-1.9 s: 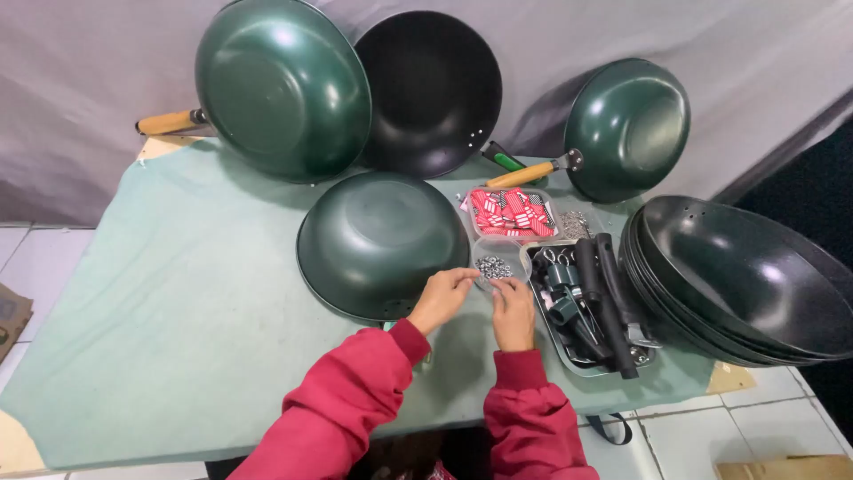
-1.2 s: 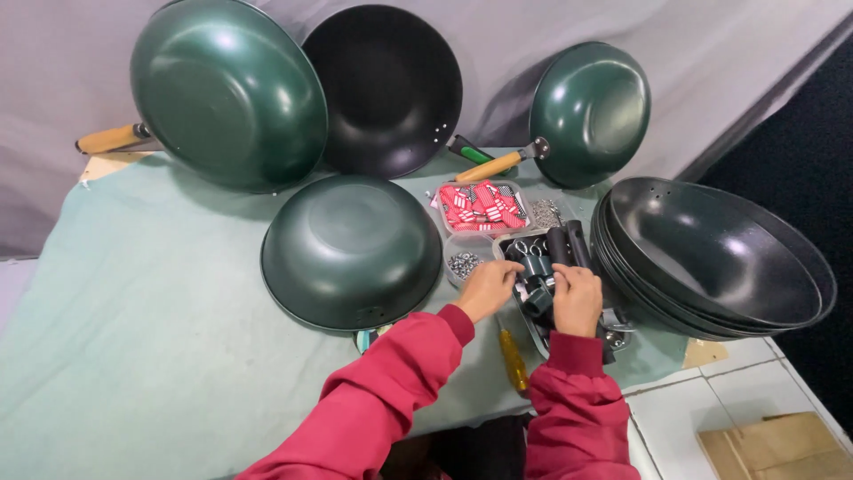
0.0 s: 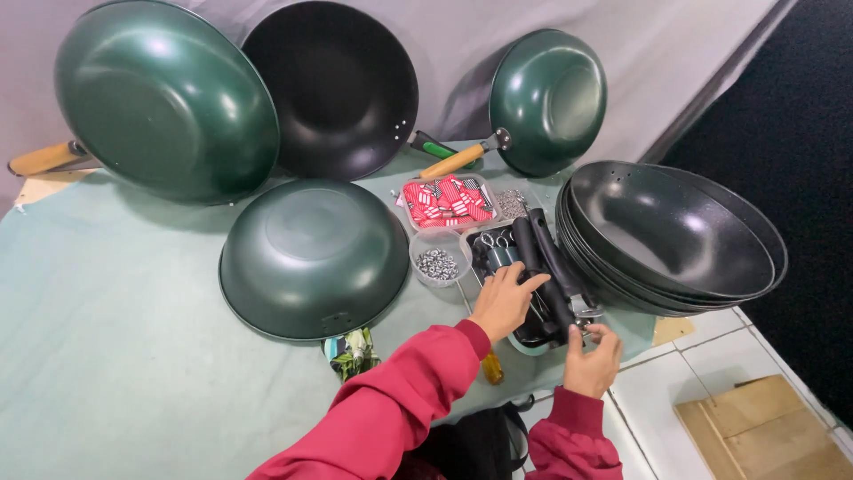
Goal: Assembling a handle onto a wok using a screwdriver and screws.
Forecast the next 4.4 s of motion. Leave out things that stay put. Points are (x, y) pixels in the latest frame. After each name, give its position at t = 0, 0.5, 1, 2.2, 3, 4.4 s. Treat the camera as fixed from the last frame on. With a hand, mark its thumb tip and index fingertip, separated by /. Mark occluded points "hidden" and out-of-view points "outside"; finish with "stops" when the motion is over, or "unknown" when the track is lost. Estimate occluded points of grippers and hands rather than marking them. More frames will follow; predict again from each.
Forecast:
black wok handle with metal bracket: (556, 263) (550, 254) (441, 276) (332, 365) (324, 366) (326, 389)
left hand: (524, 294)/(546, 275) (522, 299)/(533, 286) (464, 308)/(437, 264) (288, 345)/(302, 345) (317, 314)/(326, 328) (321, 309)/(342, 308)
right hand: (575, 329)/(588, 330) (567, 307)/(561, 304) (429, 315)/(428, 311) (377, 397)/(371, 379) (391, 409)/(378, 395) (338, 458)/(341, 434)

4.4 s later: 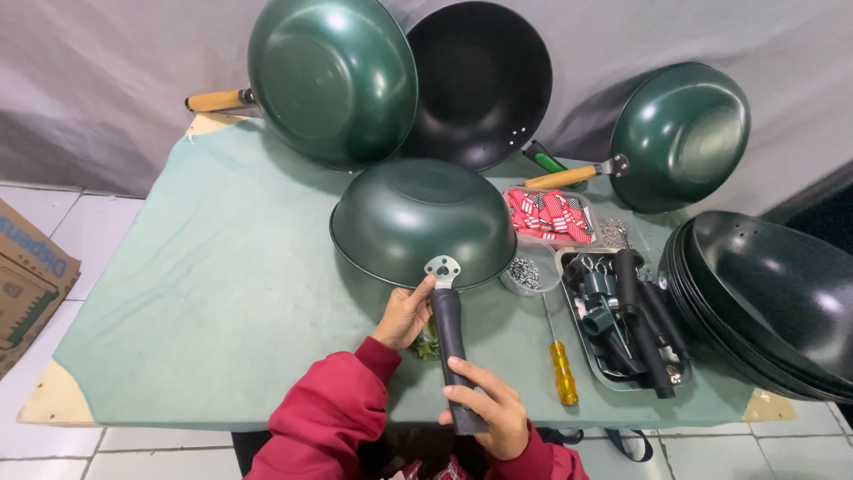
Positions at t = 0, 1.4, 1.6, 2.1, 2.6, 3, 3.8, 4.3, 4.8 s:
right hand: (438, 412)/(446, 391) (468, 347)/(459, 331) (436, 349)/(449, 326) (428, 331)/(442, 310) (431, 334)/(442, 310) (429, 339)/(439, 313) (424, 337)/(442, 301) stops

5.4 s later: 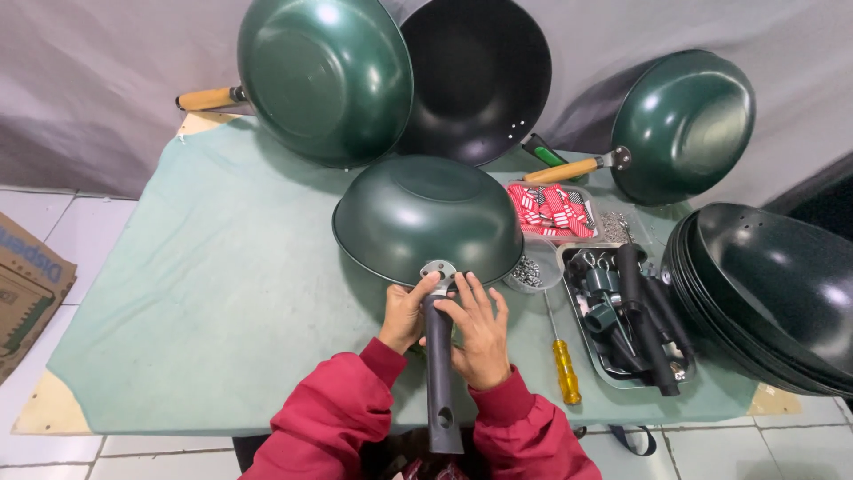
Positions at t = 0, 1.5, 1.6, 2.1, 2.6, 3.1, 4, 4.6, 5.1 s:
small silver screw: hidden hidden (542, 255) (467, 299) hidden hidden (441, 273) stops
right hand: (421, 334)/(435, 301) (539, 265)/(542, 267) (541, 257)/(544, 257) (470, 298)/(470, 291) (448, 271)/(455, 256) (441, 263)/(439, 247) (500, 325)/(491, 309) (440, 276)/(430, 262) (475, 299)/(461, 292)

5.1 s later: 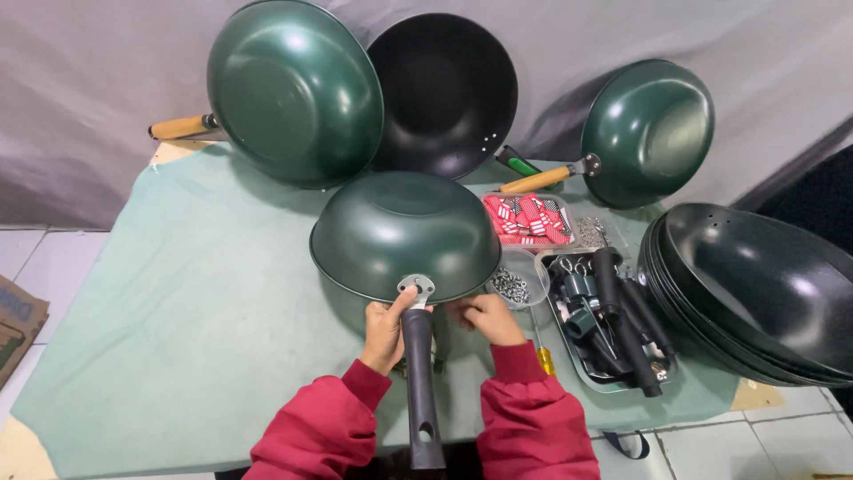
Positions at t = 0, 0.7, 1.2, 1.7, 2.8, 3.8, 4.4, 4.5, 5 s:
small silver nut: hidden hidden hidden hidden (487, 244) (421, 273) stops
right hand: (465, 313)/(450, 307) (526, 275)/(517, 273) (514, 264)/(510, 269) (514, 268)/(513, 271) (491, 246)/(494, 247) (424, 273)/(422, 269) stops

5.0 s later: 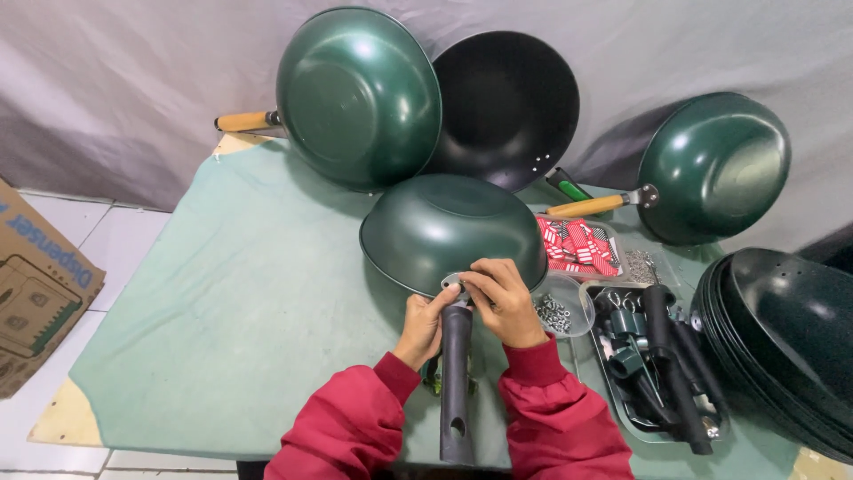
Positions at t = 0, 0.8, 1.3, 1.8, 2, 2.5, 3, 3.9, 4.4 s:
right hand: (469, 278)/(462, 276) (464, 282)/(465, 275) (482, 280)/(463, 273) (476, 281)/(461, 275) (473, 280)/(462, 275) (469, 283)/(469, 277) (486, 282)/(471, 281) (491, 282)/(469, 277) (469, 281)/(464, 278)

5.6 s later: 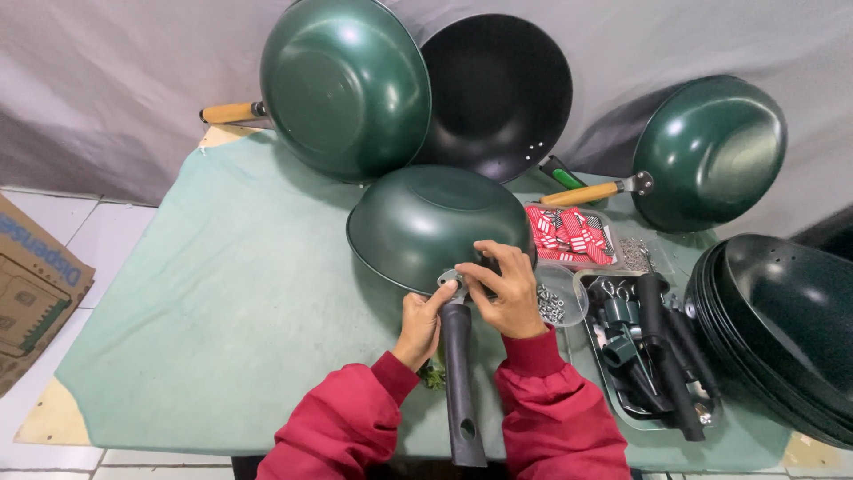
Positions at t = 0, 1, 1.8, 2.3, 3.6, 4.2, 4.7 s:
small silver screw: hidden hidden hidden hidden hidden (505, 299) (481, 301)
right hand: (470, 271)/(459, 269) (464, 274)/(461, 272) (460, 272)/(459, 273) (462, 273)/(459, 273) (544, 288)/(538, 286) (514, 305)/(509, 297) (479, 293)/(483, 284)

